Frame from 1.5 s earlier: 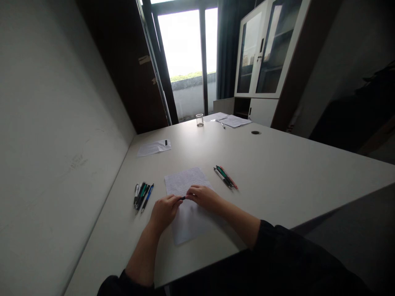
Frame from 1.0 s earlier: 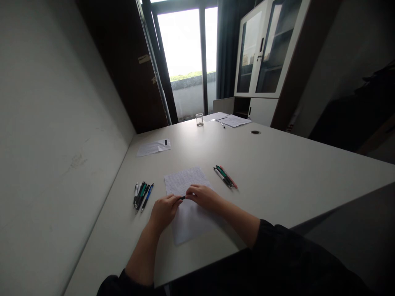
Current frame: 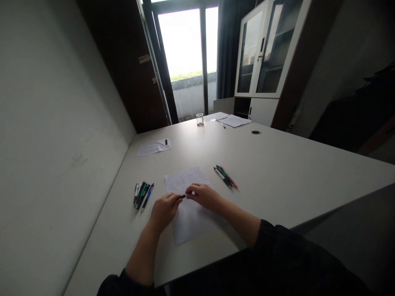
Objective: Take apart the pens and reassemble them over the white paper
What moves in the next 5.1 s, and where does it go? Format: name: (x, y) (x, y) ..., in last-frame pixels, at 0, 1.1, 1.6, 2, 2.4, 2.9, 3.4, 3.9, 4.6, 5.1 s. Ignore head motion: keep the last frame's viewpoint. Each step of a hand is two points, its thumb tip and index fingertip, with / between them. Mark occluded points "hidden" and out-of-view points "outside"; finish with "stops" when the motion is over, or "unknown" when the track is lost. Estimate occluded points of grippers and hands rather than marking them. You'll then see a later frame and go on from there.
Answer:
yellow pen barrel: (179, 198) (172, 192) (166, 189) (167, 191) (174, 197) (174, 197) (175, 196) (173, 193) stops
black pen grip: (183, 197) (175, 190) (168, 187) (169, 188) (177, 195) (178, 195) (177, 194) (176, 192) stops
silver pen tip cone: (193, 193) hidden (182, 206) stops
small pen spring: hidden hidden hidden hidden hidden hidden hidden (189, 185) (187, 204) (184, 206)
left hand: (180, 200)/(183, 198) (172, 197)/(178, 189) (165, 194)/(170, 185) (166, 196)/(171, 187) (174, 199)/(179, 197) (175, 199)/(181, 195) (173, 200)/(182, 192) (172, 198)/(180, 190) stops
right hand: (188, 197)/(186, 195) (188, 192)/(186, 193) (186, 203)/(182, 206) (183, 203)/(179, 202) (185, 194)/(183, 191) (186, 192)/(185, 193) (188, 189)/(187, 190) (191, 185)/(191, 186) (191, 204)/(189, 205) (189, 202)/(188, 202)

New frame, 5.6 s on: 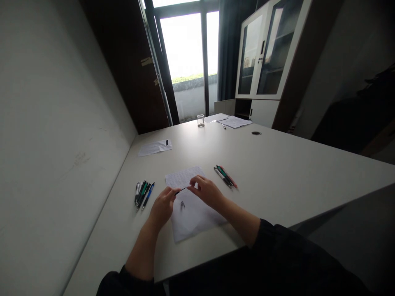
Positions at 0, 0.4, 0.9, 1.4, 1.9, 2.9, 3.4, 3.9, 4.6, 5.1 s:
yellow pen barrel: (175, 194) (176, 195) (175, 195) (174, 194) (174, 194) (187, 201) (186, 197) (188, 189) (195, 182) (196, 180)
black pen grip: (178, 192) (179, 194) (178, 193) (177, 193) (177, 192) (192, 201) (196, 197) (197, 194) (195, 191) (196, 189)
thin ink refill: (183, 189) (184, 192) (187, 188) (197, 185) (193, 200) (190, 203) stops
left hand: (174, 198)/(181, 191) (175, 198)/(183, 192) (175, 197)/(182, 191) (174, 197)/(181, 192) (175, 197)/(181, 190) (189, 205)/(193, 202) (184, 200)/(185, 195) (182, 196)/(180, 184) (170, 191)/(171, 184) (170, 191)/(171, 185)
right hand: (189, 188)/(190, 186) (188, 189)/(188, 190) (194, 184)/(195, 185) (207, 184)/(206, 186) (201, 213)/(200, 214) (197, 202)/(196, 200) (200, 199)/(198, 196) (198, 198)/(196, 195) (196, 195)/(193, 194) (196, 194)/(194, 192)

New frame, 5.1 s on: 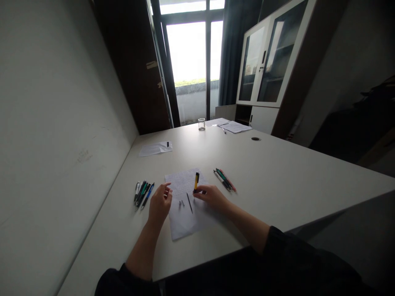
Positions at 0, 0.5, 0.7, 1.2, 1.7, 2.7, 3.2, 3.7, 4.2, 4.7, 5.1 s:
yellow pen barrel: (196, 182) (195, 177) (186, 183) (185, 194) (185, 192) (180, 189) (180, 189) (180, 189) (180, 189) (181, 189) (187, 194)
left hand: (170, 192)/(172, 185) (170, 193)/(173, 187) (173, 193)/(175, 186) (182, 198)/(183, 191) (178, 195)/(181, 193) (175, 193)/(176, 192) (175, 193)/(177, 192) (175, 193)/(177, 192) (174, 194)/(177, 192) (175, 194)/(177, 193) (180, 197)/(182, 196)
right hand: (195, 195)/(193, 194) (196, 190)/(194, 188) (197, 190)/(194, 187) (196, 193)/(192, 190) (199, 191)/(195, 187) (203, 198)/(202, 196) (202, 197)/(201, 196) (202, 198)/(200, 197) (202, 198)/(201, 196) (202, 195)/(201, 190) (198, 195)/(196, 191)

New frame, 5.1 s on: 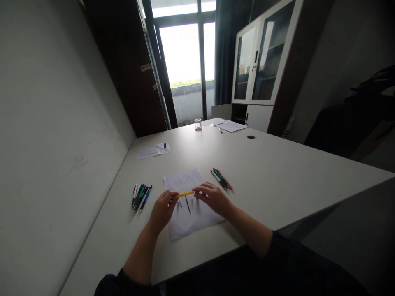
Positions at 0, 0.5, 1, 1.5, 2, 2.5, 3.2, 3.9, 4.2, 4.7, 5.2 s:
yellow pen barrel: (184, 195) (185, 194) (197, 181) (204, 194) (204, 195) (204, 195) (204, 195) (204, 195) (204, 195) (203, 192) (204, 186)
right hand: (195, 195)/(193, 191) (197, 193)/(195, 192) (211, 182)/(210, 182) (216, 205)/(212, 205) (215, 209)/(209, 207) (215, 209)/(210, 209) (215, 209)/(209, 209) (214, 210)/(209, 209) (214, 215)/(203, 201) (210, 202)/(203, 197) (210, 194)/(204, 187)

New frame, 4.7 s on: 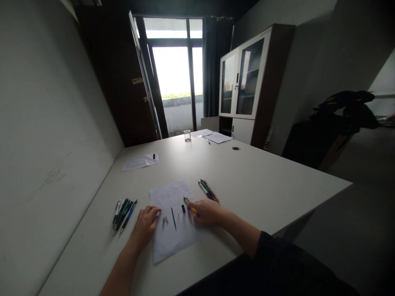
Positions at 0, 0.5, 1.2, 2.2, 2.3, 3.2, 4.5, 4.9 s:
yellow pen barrel: (190, 206) (190, 199) (168, 200) (162, 206) (162, 206) (164, 207) (163, 211) (163, 211)
black pen grip: (183, 209) (183, 209) (183, 209) (182, 207) (183, 207) (175, 202) (170, 207) (170, 208)
left hand: (156, 216)/(162, 212) (156, 216)/(161, 212) (162, 213)/(156, 197) (158, 212)/(161, 211) (158, 212)/(161, 211) (159, 214)/(166, 205) stops
right hand: (196, 216)/(190, 210) (197, 207)/(191, 199) (179, 196)/(177, 196) (178, 213)/(179, 209) (179, 212)/(180, 210) (177, 203)/(177, 200) (176, 206)/(177, 205) (176, 208)/(177, 207)

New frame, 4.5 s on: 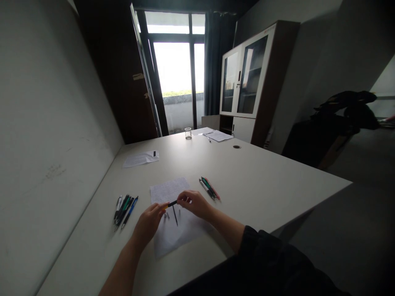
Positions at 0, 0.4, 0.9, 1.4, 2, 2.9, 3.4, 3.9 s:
small clear pen collar: (180, 212) (180, 212) (180, 212) (179, 209) (179, 200) (179, 200) (177, 202) (176, 202)
right hand: (178, 202)/(179, 202) (178, 205)/(179, 203) (178, 205)/(179, 202) (179, 210)/(178, 208) (179, 202)/(177, 201) stops

